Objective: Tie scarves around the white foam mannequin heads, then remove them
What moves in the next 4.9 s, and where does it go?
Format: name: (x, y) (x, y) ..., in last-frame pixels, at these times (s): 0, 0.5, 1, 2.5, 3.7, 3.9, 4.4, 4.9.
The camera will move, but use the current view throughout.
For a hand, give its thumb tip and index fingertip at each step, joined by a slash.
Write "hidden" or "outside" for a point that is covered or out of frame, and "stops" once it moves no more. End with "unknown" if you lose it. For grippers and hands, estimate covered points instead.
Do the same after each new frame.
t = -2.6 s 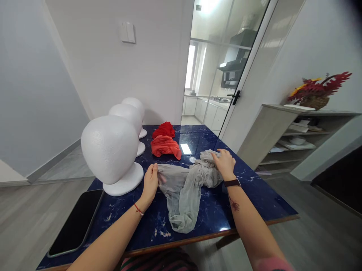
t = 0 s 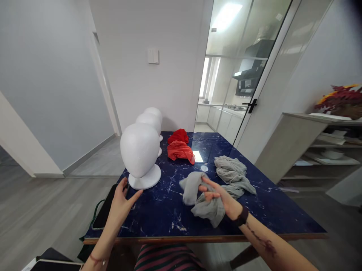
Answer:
gray scarf: (212, 199) (227, 194) (232, 166) (223, 166) (209, 186) (209, 195) (221, 169) (217, 148)
white foam mannequin head: (140, 153) (157, 149) (175, 144) (189, 148) stops
right hand: (204, 180)/(202, 192) (213, 192)/(206, 186) (220, 150)/(215, 153) (199, 131)/(201, 134) (266, 179)/(257, 186) (236, 179)/(232, 187) (257, 148)/(252, 165) (275, 136)/(272, 147)

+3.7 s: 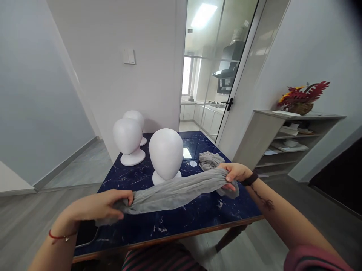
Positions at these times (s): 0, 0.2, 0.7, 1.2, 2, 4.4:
gray scarf: (184, 190) (181, 201) (187, 178) (188, 156) (193, 168) (178, 193)
right hand: (228, 180)/(223, 185) (202, 184)/(200, 191) (216, 157)/(213, 171) (236, 141)/(234, 150) (189, 154)/(188, 156) (145, 205)/(145, 190)

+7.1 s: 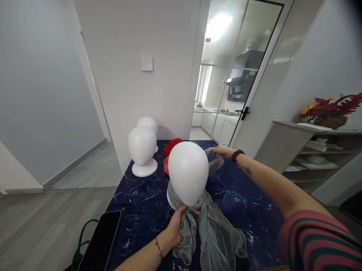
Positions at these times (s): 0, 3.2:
gray scarf: (206, 222) (199, 179)
right hand: (209, 153)/(212, 155) (223, 122)/(222, 134)

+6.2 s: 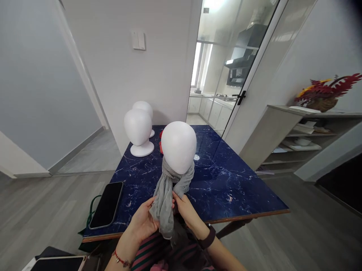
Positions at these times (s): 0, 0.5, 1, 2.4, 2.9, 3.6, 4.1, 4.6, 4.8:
gray scarf: (170, 188) (171, 189) (170, 188) (177, 183) (175, 185) (172, 177) (178, 185) (179, 190) (183, 191)
left hand: (161, 198)/(170, 196) (162, 200)/(164, 197) (146, 186)/(144, 181) (172, 181)/(175, 186) (171, 191)/(171, 185) (148, 181)/(150, 179) (189, 199)/(186, 208) (176, 186)/(171, 187) (181, 187)/(173, 186)
right hand: (172, 190)/(172, 201) (166, 199)/(168, 189) (174, 204)/(174, 186) (173, 196)/(172, 184) (173, 192)/(173, 185) (183, 183)/(185, 177) (181, 187)/(183, 174) (195, 188)/(194, 178) (185, 173)/(190, 149)

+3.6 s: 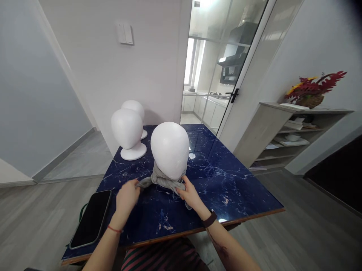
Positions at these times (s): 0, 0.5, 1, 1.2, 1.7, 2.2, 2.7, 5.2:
gray scarf: (165, 181) (171, 190) (172, 196) (176, 197) (179, 199) (172, 199) (172, 198) hidden
left hand: (139, 187)/(142, 185) (183, 206)/(180, 216) (169, 192)/(165, 192) (175, 193)/(166, 191) (180, 198)/(176, 193) (160, 190)/(158, 187) (151, 177)/(152, 166) unknown
right hand: (177, 188)/(179, 181) (175, 192)/(177, 178) (189, 193)/(189, 182) (179, 177)/(184, 151) (167, 174)/(175, 158) (183, 177)/(182, 163) (185, 172)/(182, 168) unknown

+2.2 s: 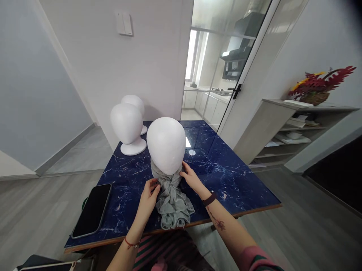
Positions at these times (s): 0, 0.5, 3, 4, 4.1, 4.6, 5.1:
gray scarf: (171, 194) (171, 193) hidden (197, 129) stops
white foam mannequin head: (166, 148) (167, 147) hidden (201, 110) stops
coral scarf: hidden hidden (165, 145) (165, 145) (165, 145) (166, 152) (175, 152)
left hand: (159, 186)/(157, 182) (150, 172)/(151, 162) unknown

